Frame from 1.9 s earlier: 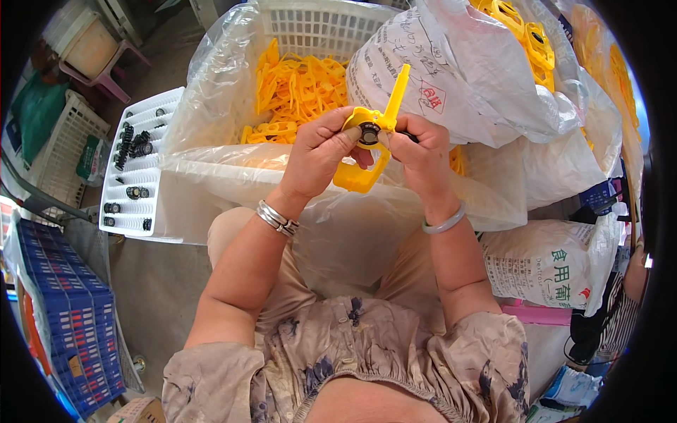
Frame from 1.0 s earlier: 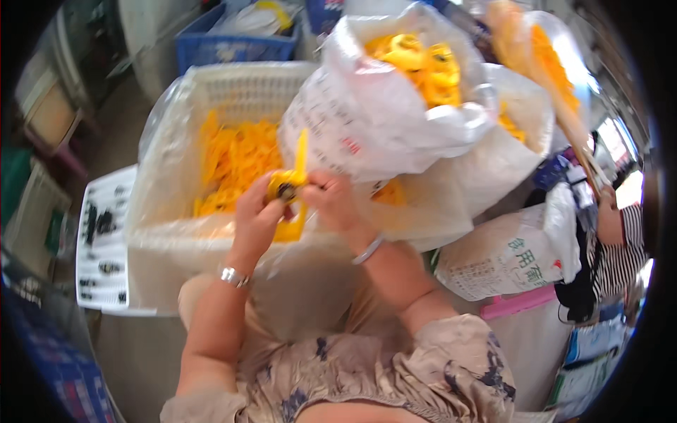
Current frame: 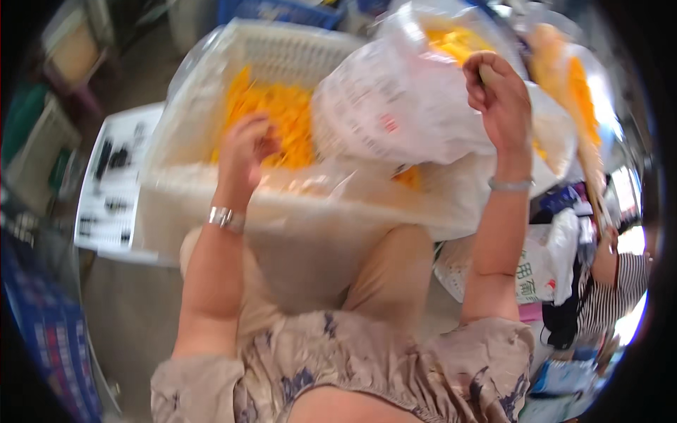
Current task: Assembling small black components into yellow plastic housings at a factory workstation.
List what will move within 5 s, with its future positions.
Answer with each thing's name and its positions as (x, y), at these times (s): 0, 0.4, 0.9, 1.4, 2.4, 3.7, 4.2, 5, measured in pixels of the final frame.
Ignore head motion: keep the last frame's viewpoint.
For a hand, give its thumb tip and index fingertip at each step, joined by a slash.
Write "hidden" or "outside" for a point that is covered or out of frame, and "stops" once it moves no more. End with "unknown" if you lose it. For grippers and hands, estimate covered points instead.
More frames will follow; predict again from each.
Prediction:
yellow plastic housing: hidden hidden hidden hidden (297, 148) (314, 144) (327, 158) (326, 163)
black ring component: hidden hidden hidden hidden (344, 146) (334, 147) (340, 149) (330, 156)
yellow plastic housing: hidden hidden hidden hidden (280, 161) (298, 160) (310, 164) (308, 172)
left hand: (261, 124)/(265, 115) (205, 135)/(211, 124) (187, 156)/(196, 140) (192, 145)/(202, 133) (282, 139)/(305, 132) (295, 151)/(317, 128) (313, 154)/(329, 134) (322, 161)/(326, 145)
right hand: (473, 71)/(461, 67) (286, 128)/(286, 129) (263, 139)/(254, 134) (276, 129)/(270, 128) (347, 140)/(332, 132) (337, 156)/(341, 138) (349, 160)/(350, 140) (336, 169)/(336, 149)

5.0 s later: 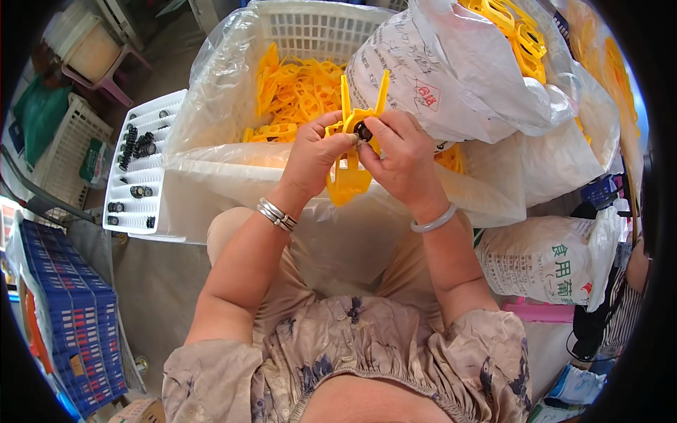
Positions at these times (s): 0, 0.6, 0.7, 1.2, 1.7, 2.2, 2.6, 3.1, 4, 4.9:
yellow plastic housing: (340, 148) (335, 144) (334, 145) (335, 146) (336, 146) (334, 133) (304, 130) (270, 136) (269, 138) (322, 156)
white woven sack of yellow housings: (457, 72) (457, 72) (457, 72) (457, 72) (457, 72) (457, 72) (457, 72) (453, 67) (439, 57) (325, 67)
left hand: (354, 135)/(359, 117) (348, 129)/(350, 110) (348, 127)/(350, 110) (347, 128)/(351, 115) (347, 134)/(350, 120) (346, 135)/(341, 113) (312, 115)/(312, 101) (254, 103)/(260, 102) (257, 107)/(261, 107) (283, 105)/(289, 97)
right hand: (371, 145)/(370, 122) (367, 141)/(367, 116) (366, 140)/(366, 116) (376, 130)/(370, 117) (371, 135)/(366, 124) (365, 135)/(360, 120) (383, 132)/(385, 114) outside outside (140, 172)/(137, 173)

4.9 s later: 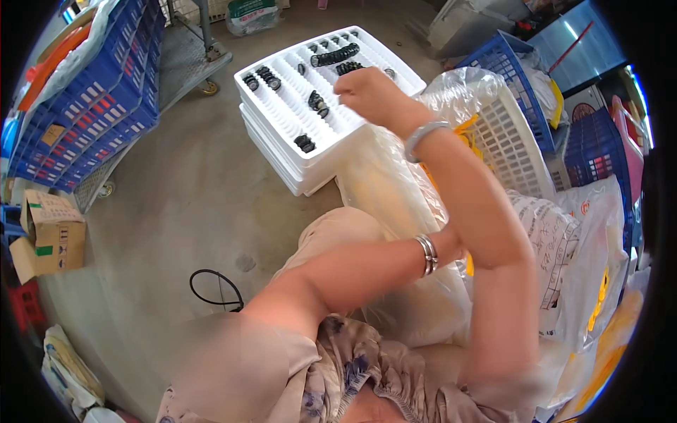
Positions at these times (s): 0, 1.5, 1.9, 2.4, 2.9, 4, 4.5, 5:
yellow plastic housing: (469, 259) (478, 197) (483, 203) (485, 200) (468, 197) (481, 265) stops
stack of black rings: (318, 104) hidden (329, 107) (382, 97) (459, 90) (496, 279) stops
black ring component: hidden hidden hidden hidden (435, 87) (495, 263) stops
left hand: (490, 208)/(489, 201) (486, 215)/(477, 213) (491, 222)/(481, 224) (491, 227)/(488, 232) (475, 168)/(473, 171) (499, 247)/(502, 250) (499, 233)/(504, 253) (501, 235)/(505, 252)
right hand: (344, 95)/(335, 89) (328, 116)/(330, 118) (332, 109)/(331, 108) (334, 110)/(340, 110) (449, 96)/(448, 89) (489, 272)/(502, 266) (489, 274)/(500, 266) (494, 270)/(502, 271)

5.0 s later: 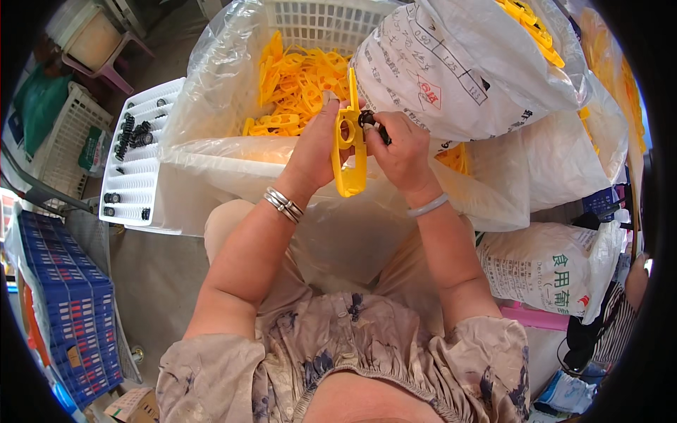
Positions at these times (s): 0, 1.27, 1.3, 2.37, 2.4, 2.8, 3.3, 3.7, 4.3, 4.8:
stack of black rings: (383, 134) (384, 149) (383, 149) (387, 150) (387, 150) (386, 149) (406, 130) (395, 134) (383, 133) (391, 125)
black ring component: (366, 119) (360, 138) (360, 138) (362, 139) (362, 139) (363, 141) (360, 132) (358, 136) (350, 136) (359, 126)
left hand: (331, 98)/(363, 104) (345, 112)/(370, 130) (345, 112)/(370, 130) (347, 110)/(368, 129) (347, 110)/(368, 129) (370, 125)/(376, 132) (364, 146)/(371, 125) (367, 147)/(372, 122) (358, 145)/(359, 129) (352, 128)/(357, 119)
right hand: (372, 129)/(377, 121) (371, 145)/(375, 139) (371, 146)/(375, 140) (372, 147)/(375, 140) (371, 148)/(375, 140) (375, 146)/(376, 137) (380, 127)/(387, 117) (374, 137)/(372, 134) (366, 137)/(366, 135) (376, 126)/(377, 134)

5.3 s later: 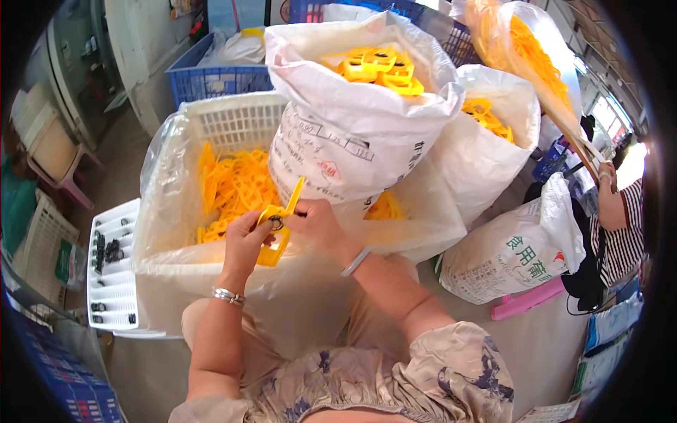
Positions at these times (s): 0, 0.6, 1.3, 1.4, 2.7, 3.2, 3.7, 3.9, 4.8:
yellow plastic housing: (276, 229) (371, 49) hidden hidden hidden hidden hidden hidden hidden
stack of black rings: (299, 215) hidden hidden hidden (262, 242) (302, 236) (296, 225) (301, 223) (299, 216)
yellow plastic housing: hidden hidden hidden hidden (216, 225) (282, 224) (274, 219) (262, 219) (265, 235)
left hand: (269, 224)/(273, 217) (255, 203)/(254, 187) (193, 211)/(196, 202) (193, 215)/(197, 206) (204, 210)/(207, 201) (290, 241)/(288, 209) (289, 234)/(277, 196) (279, 227)/(259, 189) (244, 204)/(268, 207)
right hand: (288, 219)/(289, 217) (396, 32)/(400, 19) (246, 196)/(246, 194) (254, 199)/(253, 195) (249, 230)/(241, 223) (297, 197)/(280, 207) (293, 195)/(281, 209) (294, 195)/(286, 208) (285, 220)/(282, 215)

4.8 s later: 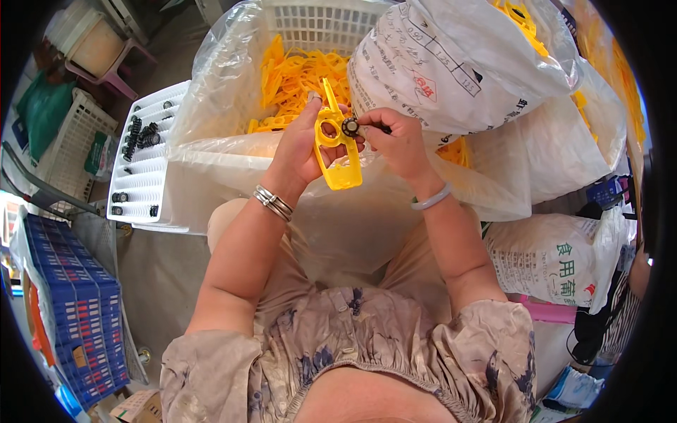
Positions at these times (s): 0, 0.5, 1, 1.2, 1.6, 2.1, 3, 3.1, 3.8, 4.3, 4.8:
stack of black rings: (381, 129) (383, 132) (373, 138) (371, 138) (372, 136) (375, 134) (390, 127) (403, 125) (401, 119) (387, 133) hidden
yellow plastic housing: (334, 141) (338, 138) (348, 135) (348, 135) (354, 134) (360, 127) (362, 124) (362, 126) (365, 127) (353, 132) outside
black ring component: (350, 127) (357, 125) (345, 125) (347, 127) (351, 126) (358, 122) (361, 116) (360, 115) (363, 117) (350, 126) hidden
left hand: (317, 100)/(347, 109) (318, 98)/(347, 103) (319, 97)/(352, 98) (323, 98)/(354, 97) (339, 104)/(357, 99) (350, 127)/(359, 102) (349, 115)/(361, 101) (347, 114)/(361, 101) (358, 122)/(363, 99) (353, 138)/(352, 102) (273, 85)/(267, 71)
right hand: (363, 129)/(361, 123) (367, 132)/(368, 122) (359, 133)/(358, 123) (357, 134)/(358, 123) (359, 133)/(362, 124) (361, 134)/(369, 124) (370, 122)/(374, 114) (381, 114)/(383, 106) (380, 117)/(382, 123) (372, 132)/(377, 131) unknown

